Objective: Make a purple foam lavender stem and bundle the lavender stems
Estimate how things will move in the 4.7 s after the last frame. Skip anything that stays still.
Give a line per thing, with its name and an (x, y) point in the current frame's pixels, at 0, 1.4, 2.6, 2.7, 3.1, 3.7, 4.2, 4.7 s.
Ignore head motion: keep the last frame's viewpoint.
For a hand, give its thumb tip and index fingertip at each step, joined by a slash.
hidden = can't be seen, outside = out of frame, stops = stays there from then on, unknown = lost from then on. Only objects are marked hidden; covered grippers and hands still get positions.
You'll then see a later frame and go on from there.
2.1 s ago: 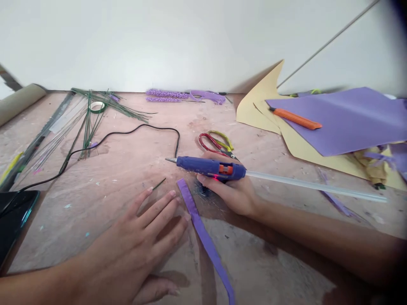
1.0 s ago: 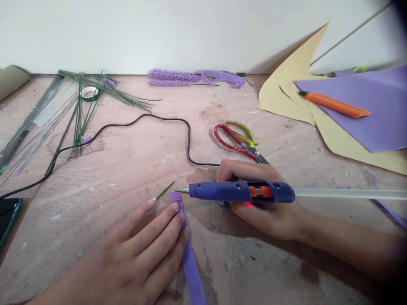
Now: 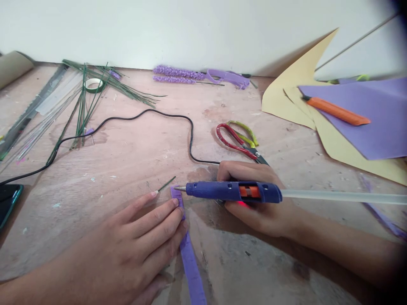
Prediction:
blue hot glue gun: (234, 191) (231, 196) (232, 199) (231, 199) (223, 191) (247, 167) (256, 167) (256, 167)
long purple foam strip: (188, 256) (188, 256) (188, 261) (189, 262) (190, 275) (191, 284) (186, 272) (189, 277)
green floral wire stem: (160, 189) (160, 189) (160, 189) (160, 189) (160, 189) (160, 189) (162, 188) (98, 232)
left hand: (175, 278)/(187, 234) (173, 271)/(184, 237) (166, 271)/(181, 241) (167, 270)/(181, 240) (170, 269)/(179, 237) (170, 261)/(183, 229) (152, 213)/(157, 200) (159, 193)/(152, 197)
right hand: (225, 196)/(232, 196) (220, 196)/(233, 199) (223, 199)/(241, 200) (224, 200)/(242, 200) (237, 197)/(255, 202) (260, 162)/(234, 157) (180, 189)/(180, 183) (182, 195)/(184, 192)

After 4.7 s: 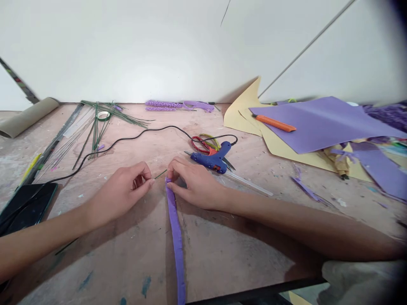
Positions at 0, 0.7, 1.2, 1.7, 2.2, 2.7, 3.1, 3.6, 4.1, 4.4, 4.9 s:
long purple foam strip: (177, 237) (162, 230) (166, 229) (172, 231) (157, 232) (153, 243) (150, 246) (147, 246) (147, 246) (146, 248) (143, 247)
green floral wire stem: (114, 207) (112, 216) (111, 212) (113, 206) (112, 205) (108, 210) (104, 202) (105, 204) (105, 205) (103, 211) (116, 210)
left hand: (154, 180)/(149, 184) (157, 186)/(157, 183) (156, 187)/(157, 185) (155, 189)/(158, 189) (156, 189)/(157, 190) (158, 195)/(160, 202) (162, 195)/(163, 201) (162, 196)/(161, 203) (162, 197)/(161, 205) (163, 202)/(165, 209) (162, 199)/(157, 211)
right hand: (170, 183)/(171, 181) (170, 176)/(167, 170) (169, 178)/(163, 174) (171, 181)/(165, 177) (170, 182)/(164, 177) (168, 188)/(164, 189) (168, 188)/(162, 189) (167, 189)/(166, 194) (168, 193)/(167, 196) (171, 192)/(169, 198) (178, 202)/(166, 206)

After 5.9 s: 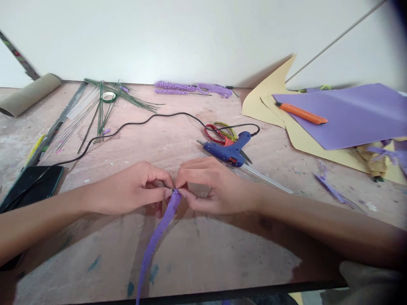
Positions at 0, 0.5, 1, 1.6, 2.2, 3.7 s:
green floral wire stem: (113, 203) (112, 208) (111, 205) (106, 210) stops
left hand: (175, 195)/(173, 207) (176, 207)/(172, 214) (179, 199)/(173, 206) (184, 204)/(174, 210) (177, 195)/(174, 202) (174, 186)/(171, 198)
right hand: (182, 190)/(182, 197) (182, 205)/(183, 201) (181, 186)/(177, 192) (184, 197)/(181, 199) (185, 189)/(176, 189) (180, 182)/(173, 184)

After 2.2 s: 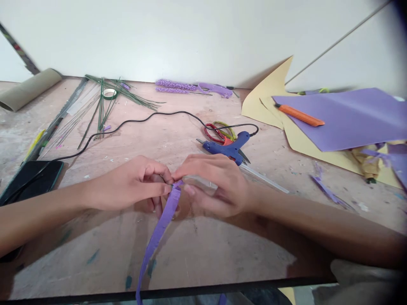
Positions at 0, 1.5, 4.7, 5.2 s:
long purple foam strip: (155, 239) (157, 234) (163, 223) (162, 222)
left hand: (176, 191)/(173, 198) (174, 183)/(171, 193) unknown
right hand: (185, 185)/(176, 185) (179, 178)/(173, 180) (176, 191)/(180, 196) (174, 191)/(179, 196)

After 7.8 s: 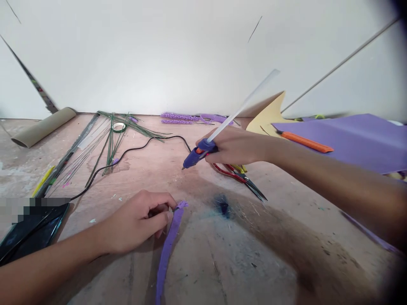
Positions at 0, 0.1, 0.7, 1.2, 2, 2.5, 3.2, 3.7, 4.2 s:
blue hot glue gun: (200, 152) (199, 154) (230, 223) (221, 212) (225, 195) (220, 188) (217, 188) stops
long purple foam strip: (165, 254) (165, 256) (172, 248) (172, 246) (173, 264) stops
left hand: (173, 217)/(176, 227) (173, 216)/(174, 227) (170, 202)/(172, 209) (168, 202)/(172, 208) (128, 199)/(125, 181) (56, 221)/(32, 196) (8, 223)/(17, 204) (23, 221)/(23, 202) (21, 222)/(19, 198)
right hand: (207, 155)/(213, 156) (206, 152)/(212, 153) (222, 225)/(213, 212) (213, 214)/(210, 205) (216, 197)/(215, 199) (213, 191)/(213, 195) (210, 192)/(208, 194) stops

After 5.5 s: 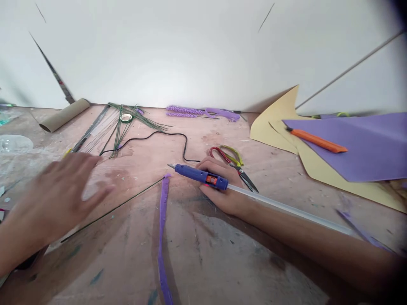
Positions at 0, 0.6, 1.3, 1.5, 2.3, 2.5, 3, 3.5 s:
blue hot glue gun: (202, 176) (222, 185) (212, 195) stops
long purple foam strip: (161, 238) (163, 229) (164, 222) (163, 222) (163, 223) (163, 223) (164, 223) (167, 223)
green floral wire stem: (114, 208) (114, 223) (118, 218) stops
left hand: (107, 184)/(99, 162) (167, 181)/(170, 181) (169, 182)/(168, 185) (170, 182)/(169, 185) (167, 183)/(169, 184) (167, 184)/(170, 186) (166, 183)/(170, 182) (168, 181)/(170, 181)
right hand: (201, 181)/(197, 179) (208, 187)/(209, 186) (201, 196)/(202, 192) (202, 195)/(203, 193) (202, 195)/(206, 195) stops

